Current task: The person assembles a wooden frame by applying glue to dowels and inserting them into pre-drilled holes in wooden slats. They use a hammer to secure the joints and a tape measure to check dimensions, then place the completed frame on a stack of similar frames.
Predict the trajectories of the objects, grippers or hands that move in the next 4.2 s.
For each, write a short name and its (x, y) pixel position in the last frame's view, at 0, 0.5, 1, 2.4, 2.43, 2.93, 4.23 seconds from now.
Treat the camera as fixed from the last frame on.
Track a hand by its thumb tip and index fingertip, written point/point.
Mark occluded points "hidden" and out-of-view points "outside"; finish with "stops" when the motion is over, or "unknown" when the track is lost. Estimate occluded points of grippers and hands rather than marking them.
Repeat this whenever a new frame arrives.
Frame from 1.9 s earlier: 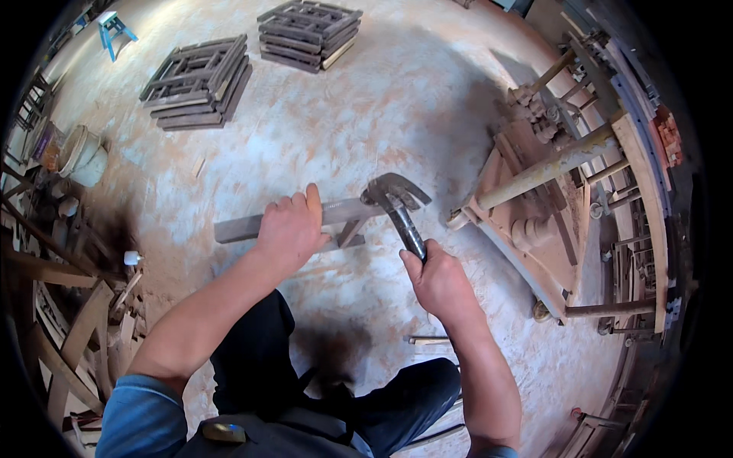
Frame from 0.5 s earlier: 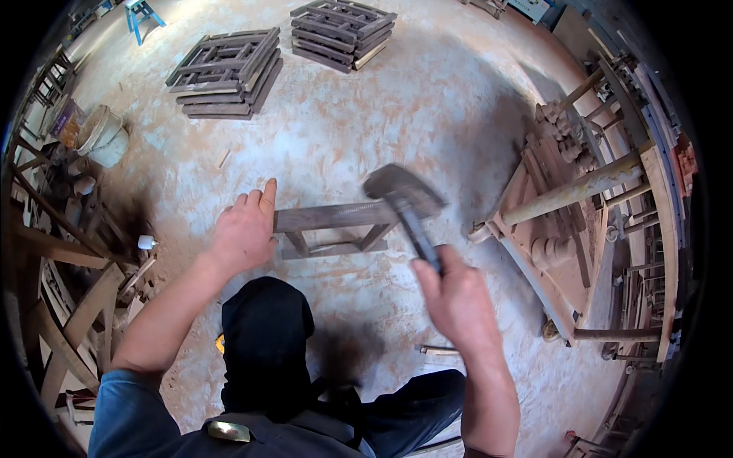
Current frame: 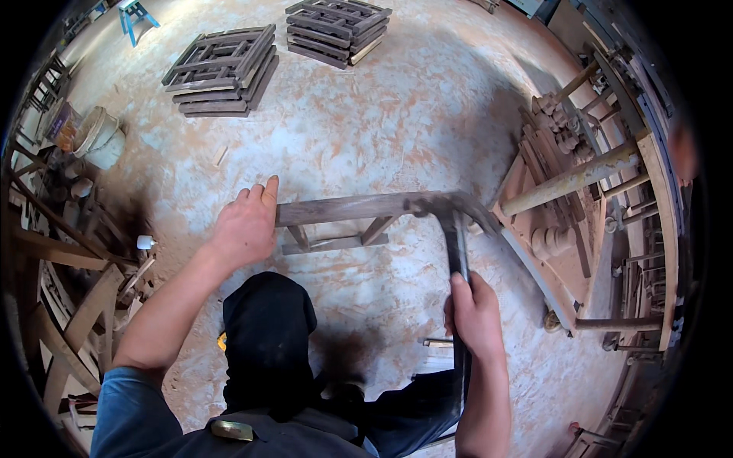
wooden frame: (341, 223) (353, 230) (339, 204) (319, 237) stops
claw hammer: (457, 263) (421, 341) (413, 333) (381, 309) (380, 308) (372, 309) (372, 309)
yellow tape measure: (222, 340) (222, 340) (222, 340) (222, 340) (222, 340) (232, 336) (261, 292)
left hand: (268, 232)/(270, 180) (267, 248)/(264, 232) (265, 210)/(263, 183) (292, 243)/(276, 238) (291, 244)/(276, 238) (244, 356)/(230, 330) (265, 310)/(268, 306)
right hand: (458, 278)/(454, 291) (417, 339)/(415, 347) (409, 337)/(414, 339) (386, 341)/(399, 340) (386, 341)/(398, 340) (389, 354)/(398, 354) (324, 289)/(327, 296)

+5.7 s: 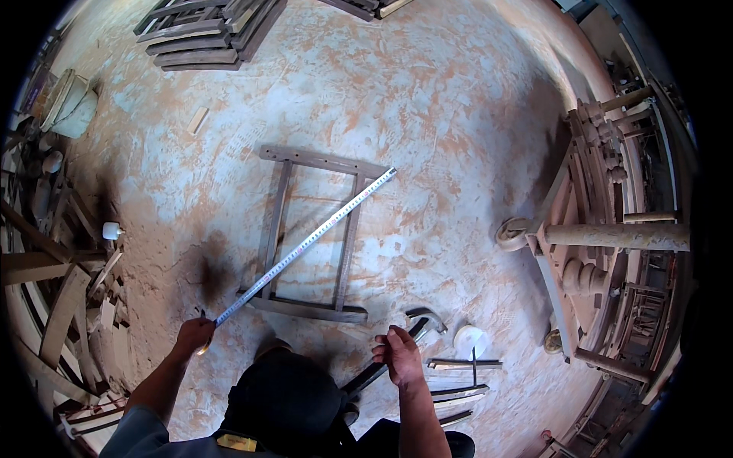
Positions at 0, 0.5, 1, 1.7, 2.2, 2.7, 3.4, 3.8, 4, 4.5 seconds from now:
yellow tape measure: (204, 340) (202, 344) (201, 322) (206, 324) (210, 325) (213, 347) (203, 337) stops
left hand: (213, 325)/(212, 334) (212, 327)/(210, 334) (210, 317)/(209, 321) (213, 318)/(213, 323) (218, 322)/(219, 327) (222, 333)/(221, 335) (276, 329)/(270, 302) (299, 311)/(298, 305) (291, 319)/(289, 308) (314, 319)/(290, 287)
right hand: (391, 331)/(388, 326) (390, 336)/(388, 331) (394, 341)/(390, 336) (395, 341)/(391, 337) (396, 342)/(391, 339) (395, 347)/(390, 345) (391, 358)/(388, 355) (393, 364)/(389, 358) (397, 384)/(392, 371) outside/(421, 448)

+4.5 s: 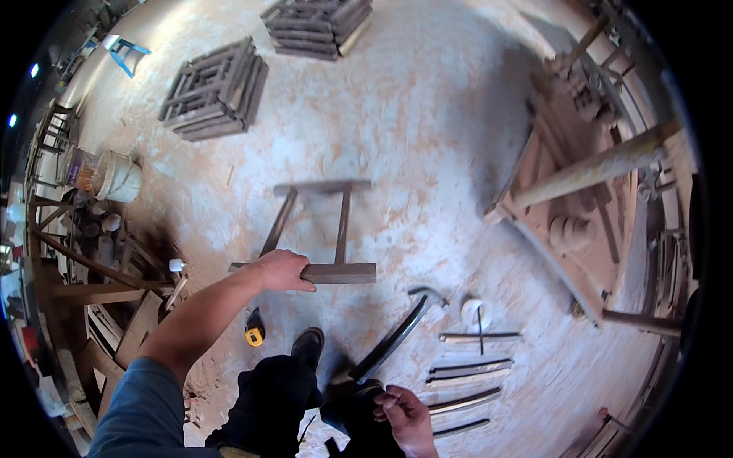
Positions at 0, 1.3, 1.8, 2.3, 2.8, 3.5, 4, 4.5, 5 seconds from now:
wooden frame: (312, 232) (157, 54) (190, 54) (203, 75) (206, 80) (205, 77) (206, 78) (210, 71) (210, 71)
left hand: (312, 290)/(297, 273) (119, 123)/(124, 116) (171, 95)/(172, 89) (181, 124)/(182, 116) (186, 126)/(192, 120) (189, 121)/(194, 118) (188, 124)/(195, 121) (180, 121)/(184, 110) (136, 187)/(140, 194)
right hand: (388, 397)/(384, 384) (460, 267)/(454, 280) (441, 266)/(440, 289) (380, 273)/(390, 303) (359, 280)/(369, 310) (352, 272)/(360, 303) (334, 275)/(344, 303) (310, 268)/(308, 289) (318, 266)/(322, 288)

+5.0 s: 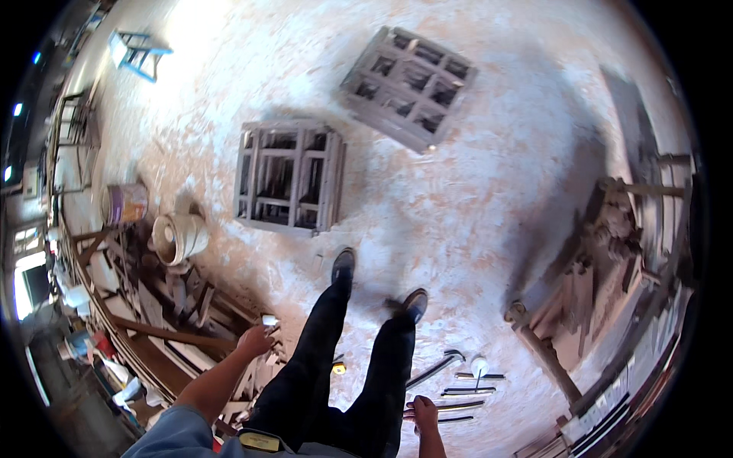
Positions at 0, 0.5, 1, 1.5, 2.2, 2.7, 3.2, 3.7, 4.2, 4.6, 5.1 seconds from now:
left hand: (272, 335)/(269, 330) (307, 298)/(306, 287) (327, 216)/(322, 210) (446, 393)/(456, 372) (512, 353)/(515, 337) (569, 382)/(565, 375) (571, 387)/(569, 386) (570, 377)/(561, 377) (529, 300)/(523, 293) (512, 290)/(510, 285) (535, 322)/(542, 317)
right hand: (416, 398)/(413, 397) (416, 442)/(418, 433) (343, 436)/(345, 428) (365, 448)/(365, 443) (390, 449)/(392, 452) outside (516, 452)/(511, 446) (544, 452)/(540, 448) (568, 450)/(569, 455) (568, 447)/(568, 451) (566, 448)/(569, 449)

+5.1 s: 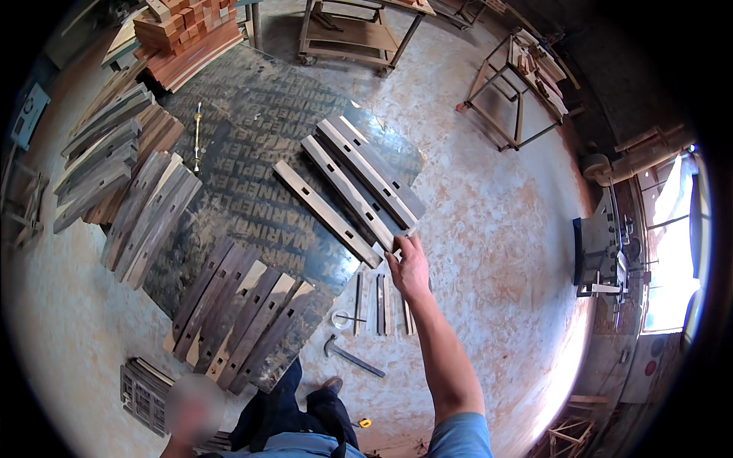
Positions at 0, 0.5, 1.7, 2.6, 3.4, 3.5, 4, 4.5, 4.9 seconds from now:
black slotted wooden slat: (362, 190) (362, 190) (362, 224) (368, 238) (389, 241) (388, 250) (372, 250) (373, 246) (366, 250)
left hand: (205, 411)/(203, 401) (203, 410)/(205, 405) (195, 389)/(196, 380) (135, 270)/(126, 254) (164, 279)/(154, 267) (164, 286)/(156, 274) (177, 269)/(164, 258) (139, 240)/(124, 221) (143, 240)/(130, 224)
right hand: (388, 255)/(396, 241) (403, 246)/(412, 241) (384, 260)/(377, 266) (408, 297)/(418, 278) (466, 271)/(478, 250) (467, 274)/(481, 251) (407, 250)/(418, 231) (390, 249)/(393, 230) (379, 255)/(386, 234)

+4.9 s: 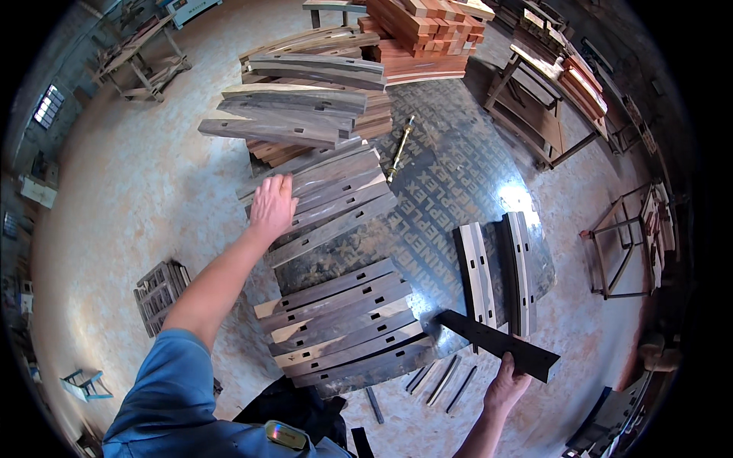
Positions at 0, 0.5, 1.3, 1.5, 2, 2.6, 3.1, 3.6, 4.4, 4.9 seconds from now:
black slotted wooden slat: (497, 342) (495, 351) outside outside outside outside outside outside stops
brown slotted wooden slat: (324, 173) (339, 226) outside outside outside outside outside outside stops
left hand: (297, 202)/(292, 179) (302, 247)/(302, 226) outside/(401, 455) outside outside outside/(372, 440) (301, 360)/(300, 355) (288, 353)/(293, 352) (283, 339)/(293, 337) (276, 325)/(285, 325)
right hand: (505, 353)/(517, 340) (498, 362)/(509, 347) outside/(449, 449) outside outside outside outside outside outside outside

